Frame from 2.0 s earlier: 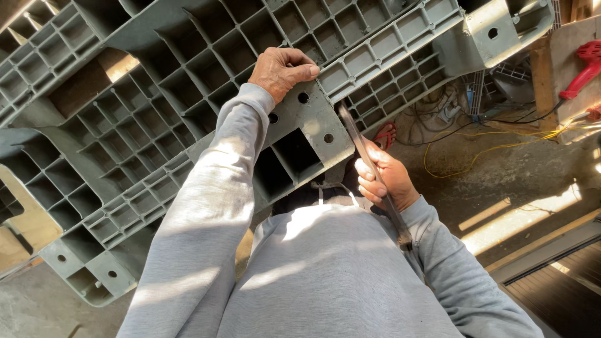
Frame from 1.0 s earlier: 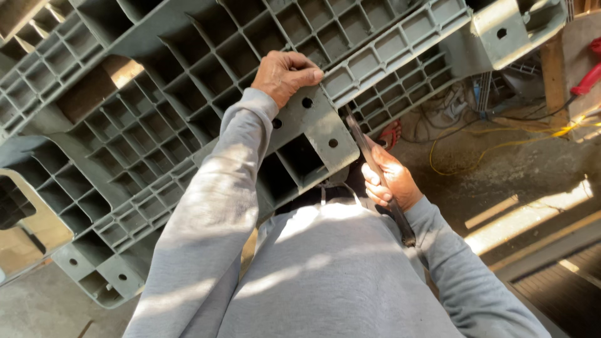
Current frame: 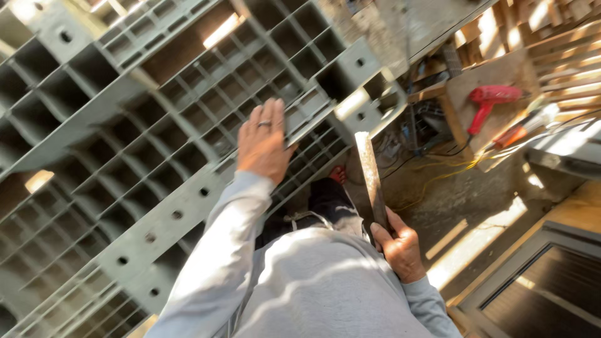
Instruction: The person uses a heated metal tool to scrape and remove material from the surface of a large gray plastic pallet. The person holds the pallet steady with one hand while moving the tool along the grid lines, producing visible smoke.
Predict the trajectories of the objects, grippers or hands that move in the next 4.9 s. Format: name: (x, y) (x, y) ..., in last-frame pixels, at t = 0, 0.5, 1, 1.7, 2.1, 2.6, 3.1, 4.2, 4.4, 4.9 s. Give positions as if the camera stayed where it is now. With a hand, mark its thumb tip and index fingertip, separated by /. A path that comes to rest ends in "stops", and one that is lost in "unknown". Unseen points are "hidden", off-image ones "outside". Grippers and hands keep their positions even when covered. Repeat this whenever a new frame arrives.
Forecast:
long flat metal file: (375, 192) (439, 49) outside outside stops
green-handled soldering iron: hidden outside outside outside outside (390, 127) (376, 128) (370, 133) stops
left hand: (294, 145)/(275, 100) (384, 134)/(384, 121) (455, 33)/(457, 19) (417, 64)/(413, 68) (309, 137)/(301, 131) (272, 131)/(277, 146) (269, 125)/(280, 147) (271, 120)/(278, 133) (272, 121)/(279, 137) (271, 121)/(281, 140)
right hand: (373, 226)/(375, 204) (416, 80)/(430, 57) (468, 2)/outside outside (436, 10)/outside (410, 139)/(395, 120) (391, 142)/(378, 121) (382, 152)/(371, 136) (382, 152)/(372, 137) (385, 147)/(377, 139)

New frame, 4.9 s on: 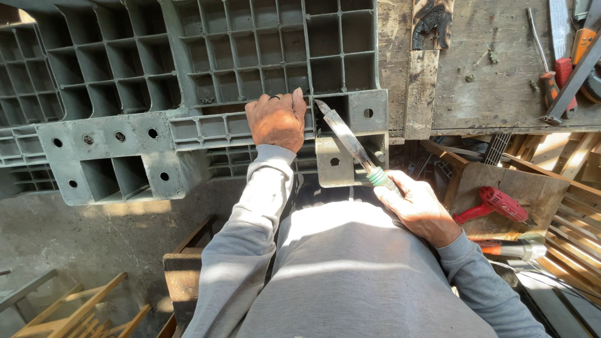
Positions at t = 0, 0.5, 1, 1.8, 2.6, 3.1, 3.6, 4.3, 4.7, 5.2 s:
green-handled soldering iron: (372, 171) (374, 173) (378, 170) (390, 164) stops
right hand: (380, 193)/(377, 181) (383, 195)/(379, 180) (386, 191)/(382, 181) (403, 182)/(397, 167) (402, 180)/(400, 168) (403, 178)/(401, 166) (407, 180)/(405, 165) (404, 183)/(400, 167) stops

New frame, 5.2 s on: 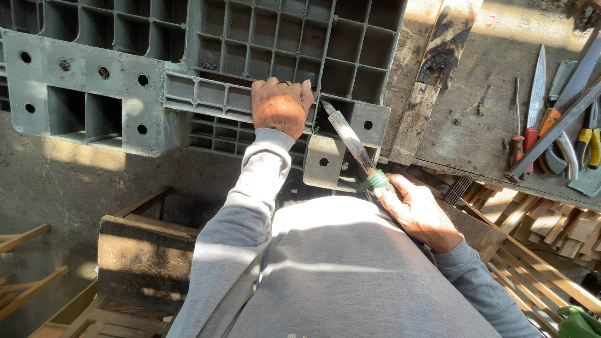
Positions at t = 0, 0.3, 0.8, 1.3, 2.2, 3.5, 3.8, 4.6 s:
green-handled soldering iron: (374, 174) (374, 173) (373, 173) (373, 173) (379, 175) (389, 162) (389, 157) (370, 169)
right hand: (380, 193)/(378, 178) (380, 192)/(378, 179) (380, 192)/(378, 179) (380, 192)/(379, 179) (386, 198)/(388, 180) (397, 179)/(408, 184) (390, 174)/(407, 177) (371, 188)/(383, 186)

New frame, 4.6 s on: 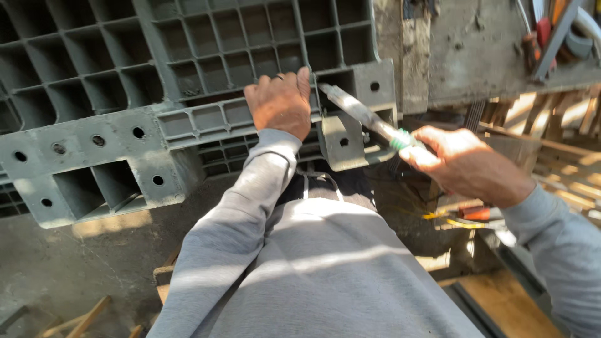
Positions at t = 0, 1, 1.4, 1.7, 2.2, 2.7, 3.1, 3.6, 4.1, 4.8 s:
green-handled soldering iron: (393, 136) (405, 114) (417, 122) (408, 120) (405, 117) (406, 116) (407, 120) (417, 119) (412, 124) (403, 117)
left hand: (308, 69)/(297, 95) (297, 67)/(295, 91) (301, 65)/(297, 92) (300, 63)/(298, 92) stops
right hand: (403, 154)/(412, 147) (417, 121)/(436, 128) (435, 130)/(424, 130) (429, 128)/(422, 124) (420, 126)/(416, 119) (420, 127)/(419, 128) (429, 133)/(422, 133) (442, 141)/(435, 106) (441, 138)/(424, 132) (428, 122)/(430, 138)

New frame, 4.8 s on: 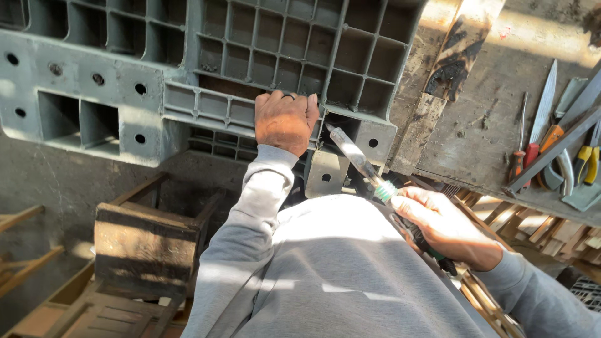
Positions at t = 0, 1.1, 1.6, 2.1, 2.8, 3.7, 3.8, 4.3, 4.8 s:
green-handled soldering iron: (379, 186) (375, 188) (377, 187) (376, 179) (386, 172) (389, 175) (387, 176) (385, 175) (383, 178)
left hand: (315, 95)/(303, 115) (308, 96)/(296, 119) (292, 102)/(278, 95) (299, 146)/(310, 159) (308, 147)/(316, 161) (308, 144)/(317, 160) (309, 144)/(317, 160) (305, 145)/(316, 154) (305, 144)/(316, 155)
right hand: (396, 202)/(393, 215) (405, 206)/(395, 214) (399, 201)/(379, 213) (397, 189)/(382, 206) (406, 179)/(393, 197) (411, 183)/(400, 206) (410, 183)/(397, 206) (407, 184)/(395, 207) (403, 185)/(392, 209)

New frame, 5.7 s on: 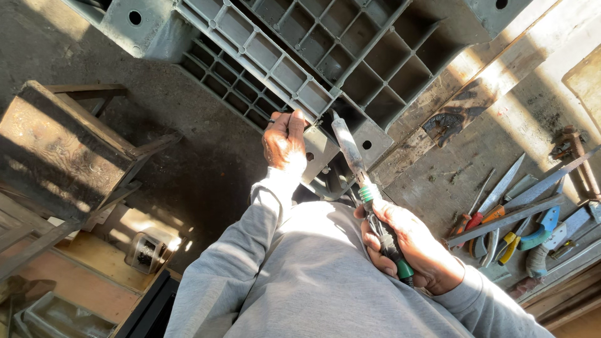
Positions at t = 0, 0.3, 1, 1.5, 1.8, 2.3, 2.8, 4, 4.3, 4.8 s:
green-handled soldering iron: (365, 185) (365, 186) (363, 185) (363, 184) (362, 184) (362, 183) (361, 190) (360, 185) (364, 184) (378, 180)
right hand: (383, 199)/(358, 217) (382, 200)/(358, 217) (378, 199)/(354, 216) (378, 198)/(355, 216) (380, 197)/(357, 217) (379, 197)/(355, 216) (380, 205)/(355, 220) (377, 202)/(356, 217) (381, 201)/(359, 216) (396, 194)/(376, 213)

